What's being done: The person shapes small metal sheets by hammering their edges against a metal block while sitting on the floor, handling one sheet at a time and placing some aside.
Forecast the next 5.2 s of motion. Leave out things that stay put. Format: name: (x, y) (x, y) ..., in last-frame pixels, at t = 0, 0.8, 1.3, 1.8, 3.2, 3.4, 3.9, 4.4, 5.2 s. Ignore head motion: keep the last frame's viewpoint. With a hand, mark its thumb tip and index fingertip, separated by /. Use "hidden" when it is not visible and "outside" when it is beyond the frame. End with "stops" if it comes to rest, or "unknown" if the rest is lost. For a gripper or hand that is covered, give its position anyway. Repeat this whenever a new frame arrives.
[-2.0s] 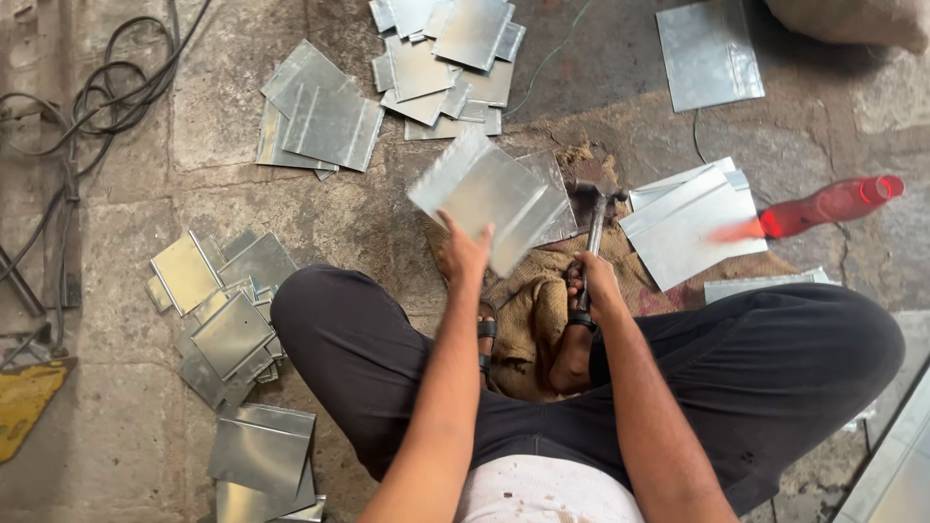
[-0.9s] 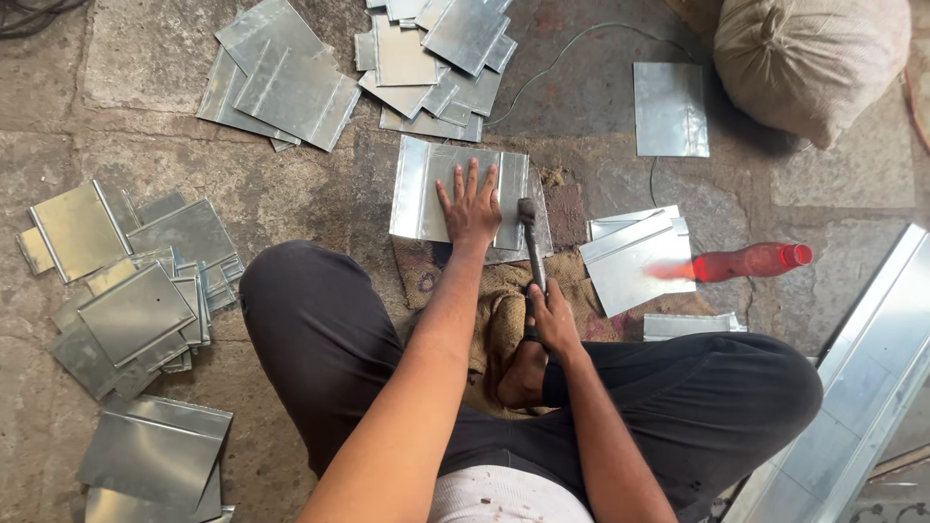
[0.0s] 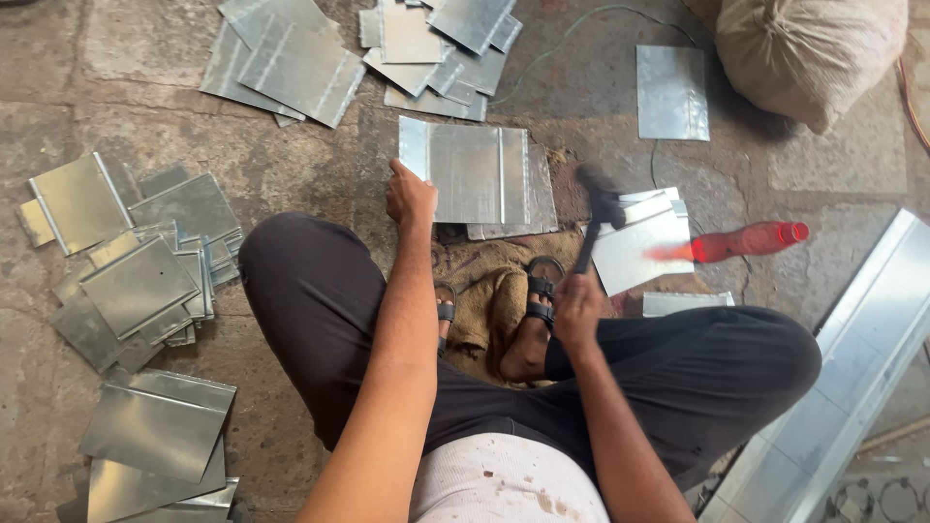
hammer with dark handle: (590, 237) (577, 208) (607, 175) (566, 192) (570, 225) (571, 218) (576, 212) (578, 203) (573, 217)
small metal sheet with folded edges: (464, 171) (469, 177) (464, 183) (466, 191) (502, 166) stops
left hand: (426, 184)/(398, 169) (427, 186)/(400, 162) (423, 187)/(397, 166) (423, 198)/(399, 178) (717, 349)/(739, 299) (689, 325)/(721, 278) (751, 337)/(786, 292) (702, 262)/(705, 261) (666, 502)/(614, 471)
right hand: (579, 275)/(562, 287) (582, 240)/(567, 260) (599, 217)/(580, 237) (574, 207)/(567, 225) (570, 236)/(553, 262) (570, 235)/(553, 259) (568, 230)/(552, 253) (565, 234)/(570, 236) (571, 231)/(551, 257)

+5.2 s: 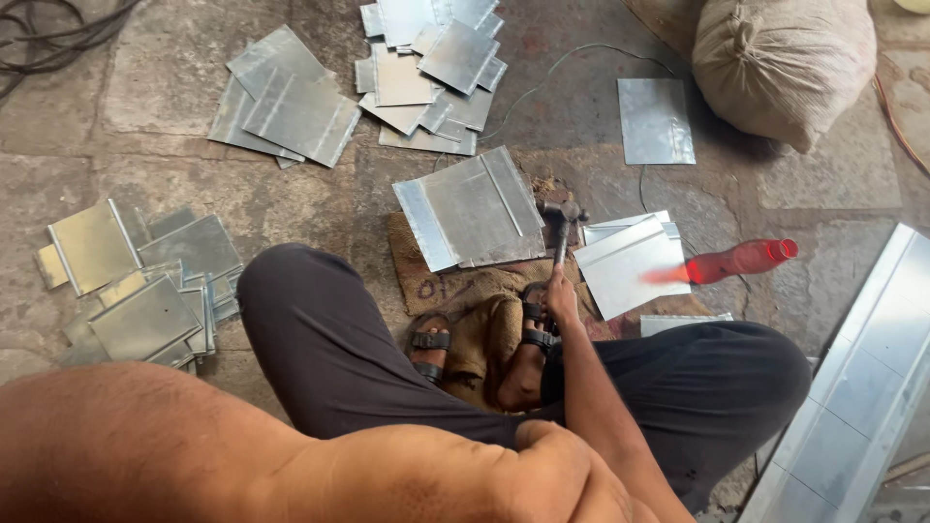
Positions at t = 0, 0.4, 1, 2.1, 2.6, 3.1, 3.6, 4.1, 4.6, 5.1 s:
hammer with dark handle: (561, 247) (561, 248) (564, 230) (525, 258) (639, 224) (526, 247) (565, 263) (734, 254) (590, 192) (536, 243)
left hand: (588, 510)/(543, 482) outside/(558, 509) (539, 246)/(541, 235) (427, 208)/(398, 192) stops
right hand: (559, 261)/(543, 287) (560, 265)/(544, 289) (553, 260)/(542, 283) (530, 284)/(531, 297) (597, 273)/(577, 275) (534, 283)/(528, 303) (546, 287)/(537, 295) (638, 288)/(608, 271) (591, 247)/(568, 269) (542, 263)/(541, 280)

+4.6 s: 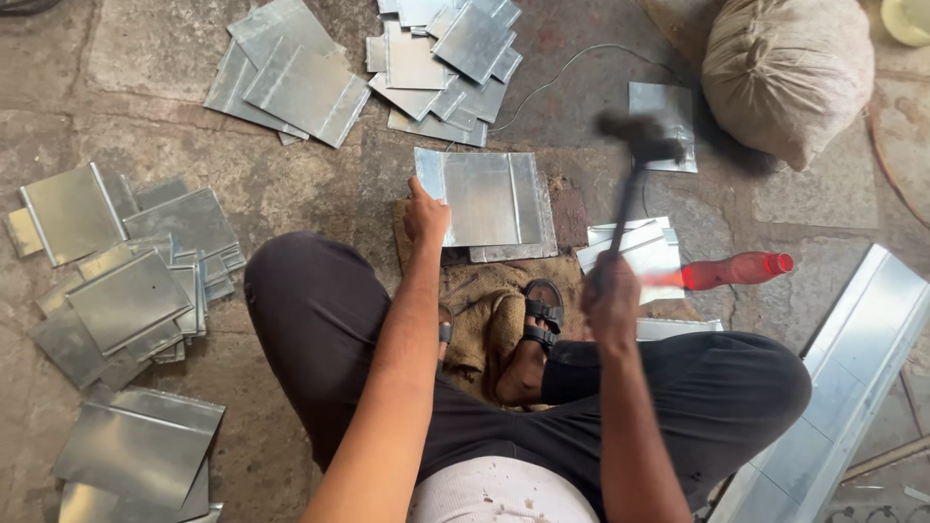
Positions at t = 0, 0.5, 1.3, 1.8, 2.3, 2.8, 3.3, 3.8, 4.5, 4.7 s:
hammer with dark handle: (625, 203) (554, 246) (584, 208) (540, 246) (701, 249) (730, 177) (568, 202) (542, 230) (542, 230) (591, 177)
right hand: (622, 258)/(595, 278) (559, 267)/(554, 283) (594, 249)/(578, 265) (549, 265)/(543, 282) (639, 270)/(609, 248) (691, 237)/(653, 237) (577, 239)/(564, 259) (553, 248)/(556, 249) (552, 246)/(560, 250) (601, 225)/(588, 249)

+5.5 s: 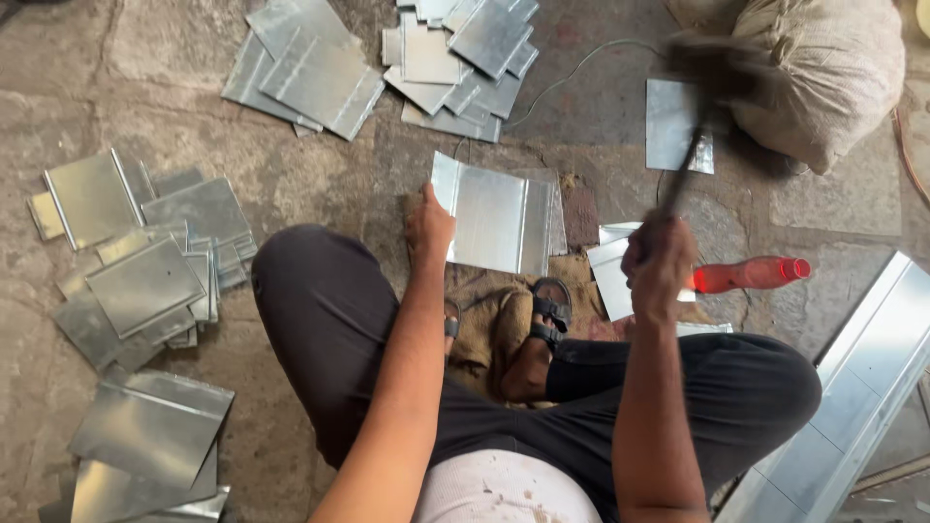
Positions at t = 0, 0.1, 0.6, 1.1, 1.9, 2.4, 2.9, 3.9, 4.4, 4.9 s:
hammer with dark handle: (683, 163) (762, 187) (595, 182) (581, 204) (586, 212) (626, 210) (622, 206) (557, 253) (543, 272) (540, 268)
small metal sheet with folded edges: (491, 215) (490, 215) (488, 216) (490, 215) (491, 210) (489, 209) (488, 203) (482, 194) (481, 194) (471, 184)
left hand: (439, 213)/(424, 184) (441, 211)/(425, 182) (442, 213)/(424, 180) (443, 213)/(422, 179) (447, 212)/(429, 195) (448, 211)/(429, 196) (446, 208)/(429, 191) (444, 200)/(426, 188) (441, 196)/(425, 186) (430, 194)/(412, 182)
right hand: (678, 226)/(646, 234) (693, 255)/(661, 241) (605, 234)/(585, 252) (590, 233)/(576, 256) (582, 249)/(569, 266) (614, 263)/(589, 269) (618, 264)/(595, 278) (566, 288)/(560, 303) (550, 291)/(545, 309) (552, 293)/(547, 307)

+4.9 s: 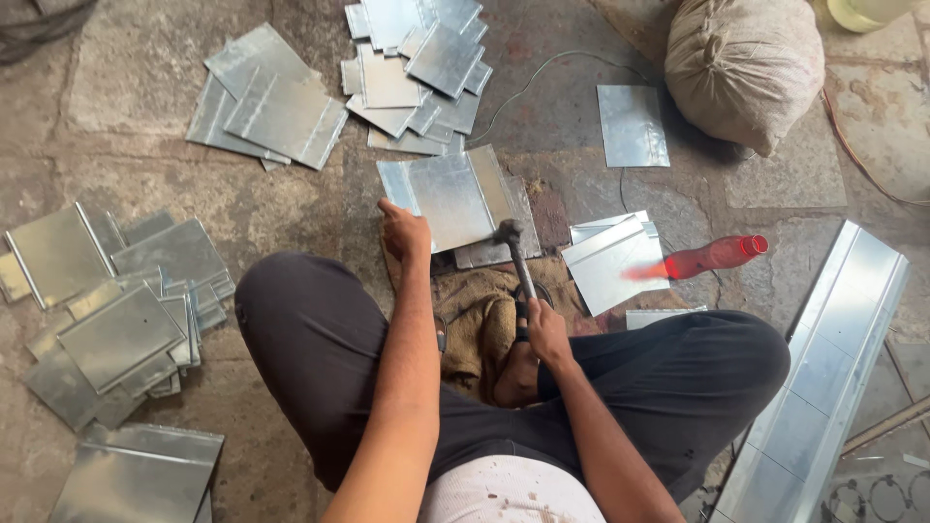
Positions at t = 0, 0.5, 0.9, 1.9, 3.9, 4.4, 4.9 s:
hammer with dark handle: (522, 272) (567, 251) (565, 263) (557, 260) (644, 179) (550, 255) (554, 263)
small metal sheet with folded edges: (446, 199) (496, 164) (503, 217) (506, 204) (469, 198) stops
left hand: (408, 213)/(390, 203) (442, 183)/(444, 184) (436, 254)/(460, 232) (461, 216)/(439, 223) (478, 189)/(466, 164) stops
right hand: (536, 293)/(533, 308) (576, 255)/(556, 280) (586, 260)/(549, 282) (535, 270)/(548, 273) (626, 237)/(604, 239) (556, 282)/(550, 305) (557, 288)/(549, 292)

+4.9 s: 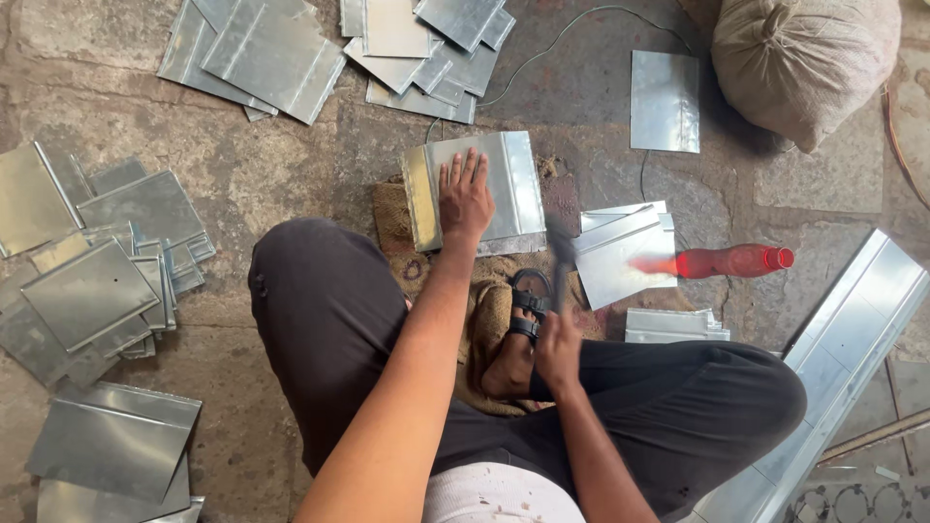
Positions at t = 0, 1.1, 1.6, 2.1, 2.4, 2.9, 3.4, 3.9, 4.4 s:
hammer with dark handle: (559, 279) (709, 269) (750, 218) (575, 208) (768, 280) (695, 196) (570, 224) (542, 247) (658, 268)
small metal sheet with folded edges: (474, 190) (471, 189) (471, 188) (471, 186) (471, 187) (472, 188) (472, 202) (474, 210) (476, 210)
left hand: (480, 181)/(483, 151) (477, 181)/(482, 148) (477, 185)/(479, 143) (480, 191)/(481, 146) (482, 148)/(469, 112) (481, 162)/(481, 123) (478, 177)/(483, 128) (489, 188)/(480, 140) (478, 188)/(481, 148)
right hand: (559, 309)/(551, 307) (639, 293)/(612, 282) (684, 283)/(651, 278) (579, 256)/(567, 275) (668, 313)/(643, 289) (663, 266)/(635, 271) (578, 272)/(565, 292) (556, 268)/(549, 286) (606, 280)/(587, 273)

